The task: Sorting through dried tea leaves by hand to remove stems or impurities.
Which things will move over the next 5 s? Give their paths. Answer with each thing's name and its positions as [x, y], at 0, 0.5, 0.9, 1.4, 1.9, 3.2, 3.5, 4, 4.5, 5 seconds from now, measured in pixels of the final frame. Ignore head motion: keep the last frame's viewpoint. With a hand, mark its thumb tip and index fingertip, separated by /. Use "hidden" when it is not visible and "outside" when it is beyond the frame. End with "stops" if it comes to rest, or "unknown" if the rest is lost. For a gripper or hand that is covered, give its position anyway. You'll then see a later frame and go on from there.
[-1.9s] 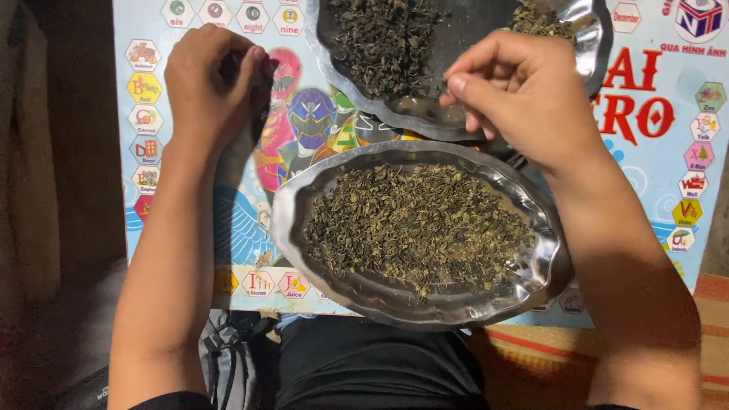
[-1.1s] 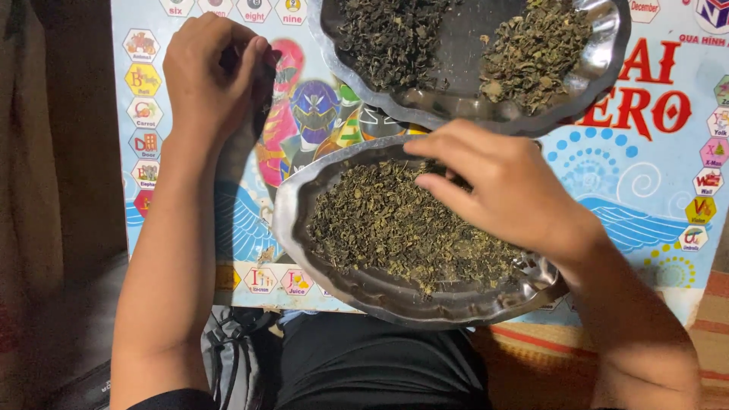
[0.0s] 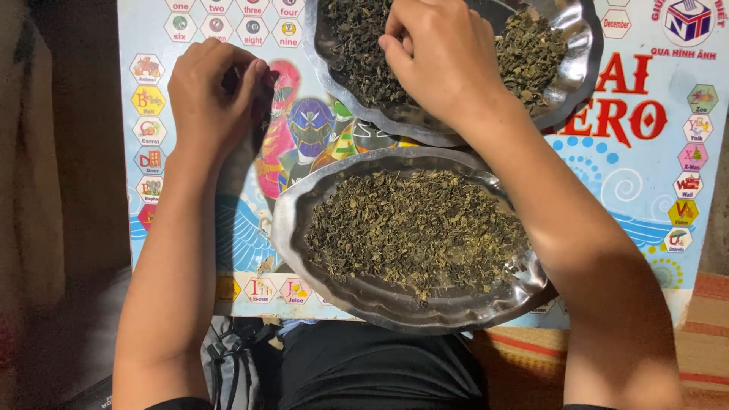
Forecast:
right hand: [387, 41]/[396, 46] [447, 44]/[440, 54] [537, 76]/[537, 84] [489, 196]/[488, 196] [489, 215]/[499, 227] [469, 223]/[475, 223] [466, 221]/[475, 230] [527, 113]/[519, 118] [526, 137]/[524, 145] [483, 220]/[499, 219]

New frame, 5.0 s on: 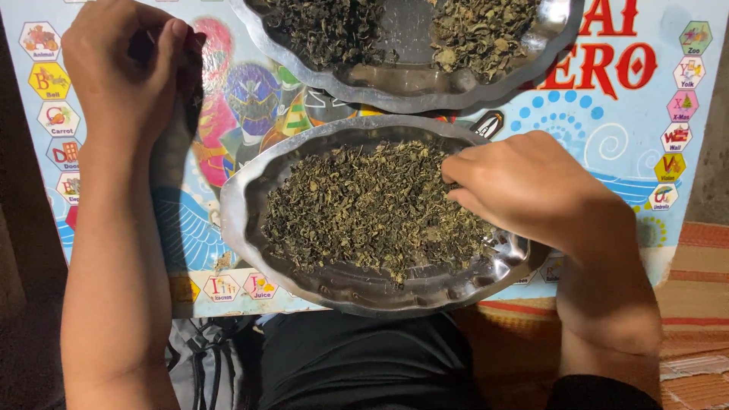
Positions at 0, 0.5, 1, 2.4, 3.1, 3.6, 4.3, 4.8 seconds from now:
right hand: [458, 193]/[475, 191] [464, 181]/[458, 183] [447, 183]/[443, 179] [341, 202]/[353, 188] [341, 198]/[348, 191] [368, 183]/[363, 179] [471, 109]/[468, 110] [417, 192]/[423, 192]

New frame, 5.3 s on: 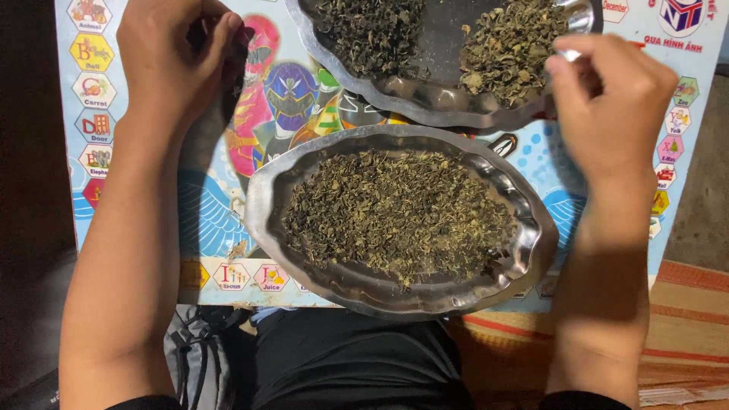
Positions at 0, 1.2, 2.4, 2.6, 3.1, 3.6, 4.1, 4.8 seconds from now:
small dried tea leaf piece: hidden hidden [543, 68] [559, 56] outside hidden hidden hidden
left hand: [232, 17]/[224, 26] [231, 16]/[221, 26] [232, 19]/[225, 27] [231, 18]/[226, 29] [235, 19]/[222, 30] [233, 20]/[223, 24] [234, 19]/[217, 26] [236, 18]/[201, 43]
right hand: [558, 58]/[551, 56] [448, 179]/[444, 178] [552, 74]/[546, 73] [567, 61]/[562, 56] outside [427, 153]/[420, 153] [409, 196]/[426, 193] [425, 227]/[452, 224]

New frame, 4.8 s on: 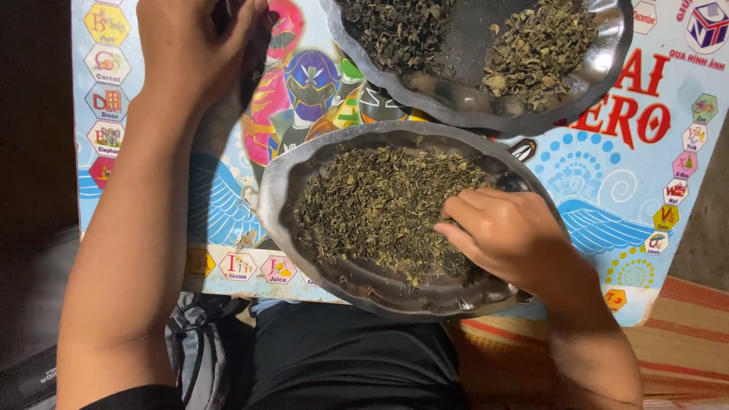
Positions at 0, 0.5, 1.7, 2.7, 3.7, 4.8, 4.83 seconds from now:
left hand: outside/[220, 22] outside/[244, 6] outside/[244, 6] [258, 1]/[245, 14] outside/[244, 11] [288, 12]/[271, 31] [292, 19]/[277, 33]
right hand: [439, 227]/[467, 225] [552, 93]/[551, 94] [448, 253]/[462, 264] [445, 243]/[459, 262] [535, 18]/[522, 24] [474, 124]/[472, 127] [461, 142]/[458, 145]

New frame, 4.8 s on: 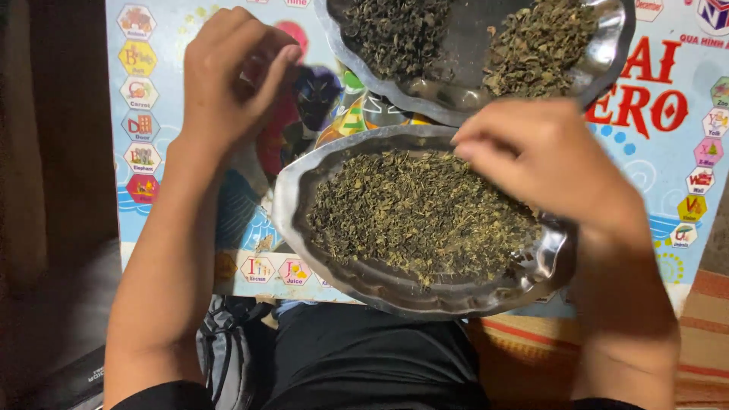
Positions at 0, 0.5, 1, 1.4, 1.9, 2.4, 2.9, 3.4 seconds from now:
left hand: [296, 43]/[283, 57] [302, 54]/[288, 60] [305, 56]/[291, 61] [359, 142]/[350, 138] [383, 204]/[379, 195] [383, 202]/[375, 199] [381, 177]/[375, 175] [372, 160]/[374, 146]
right hand: [459, 145]/[457, 148] [405, 216]/[419, 206] [426, 193]/[440, 199] [518, 111]/[514, 117] [547, 80]/[540, 86] unknown

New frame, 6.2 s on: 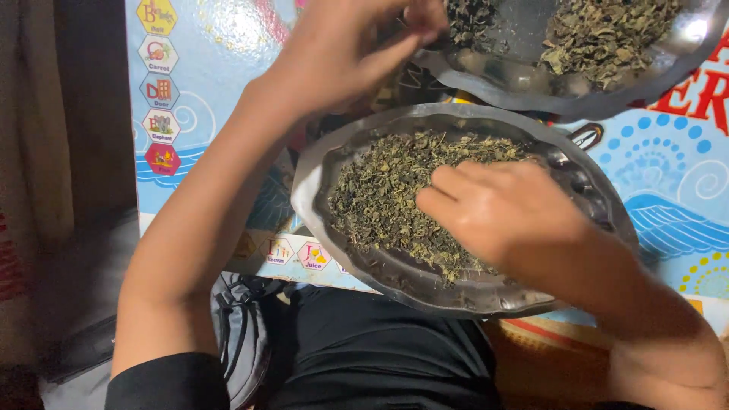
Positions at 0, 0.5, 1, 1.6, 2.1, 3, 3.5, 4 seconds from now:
right hand: [459, 208]/[448, 213] [458, 215]/[421, 219] [442, 209]/[431, 212] [645, 30]/[651, 24] [615, 57]/[629, 30] [440, 206]/[418, 214] [416, 205]/[410, 199] [448, 169]/[450, 178]

